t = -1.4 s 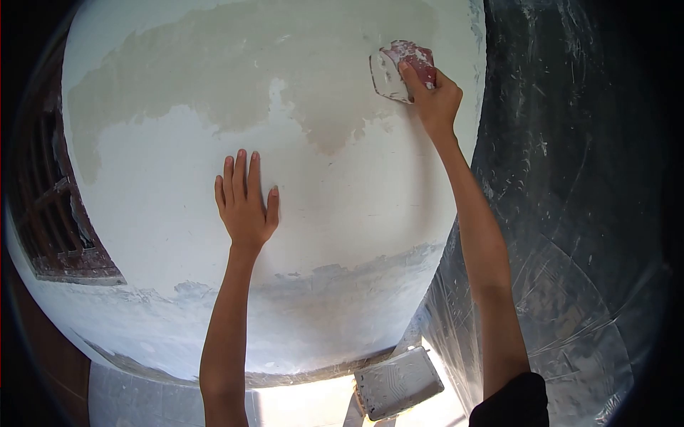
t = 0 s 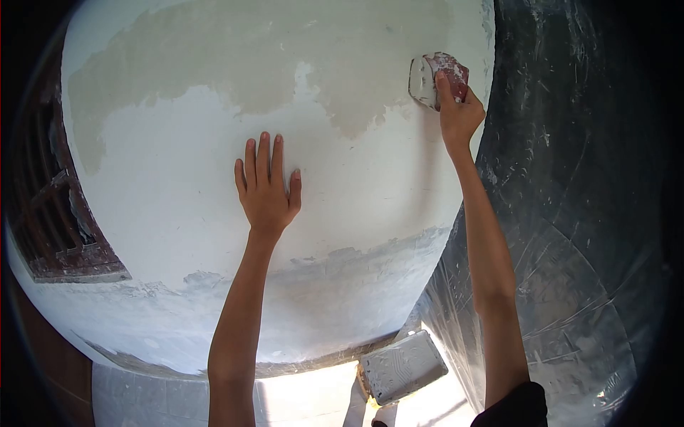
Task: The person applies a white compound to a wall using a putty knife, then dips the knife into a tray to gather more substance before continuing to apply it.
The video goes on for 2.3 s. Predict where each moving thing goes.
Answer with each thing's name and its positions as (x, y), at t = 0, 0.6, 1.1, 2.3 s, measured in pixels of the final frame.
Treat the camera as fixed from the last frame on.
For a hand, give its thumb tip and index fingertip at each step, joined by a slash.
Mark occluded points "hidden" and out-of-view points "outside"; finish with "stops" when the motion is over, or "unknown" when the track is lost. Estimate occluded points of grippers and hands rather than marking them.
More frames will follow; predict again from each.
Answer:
red putty knife: (437, 80) (410, 77) (462, 153) (412, 351)
right hand: (435, 74)/(440, 90) (408, 72)/(420, 90) (468, 144)/(465, 145) (411, 351)/(415, 351)

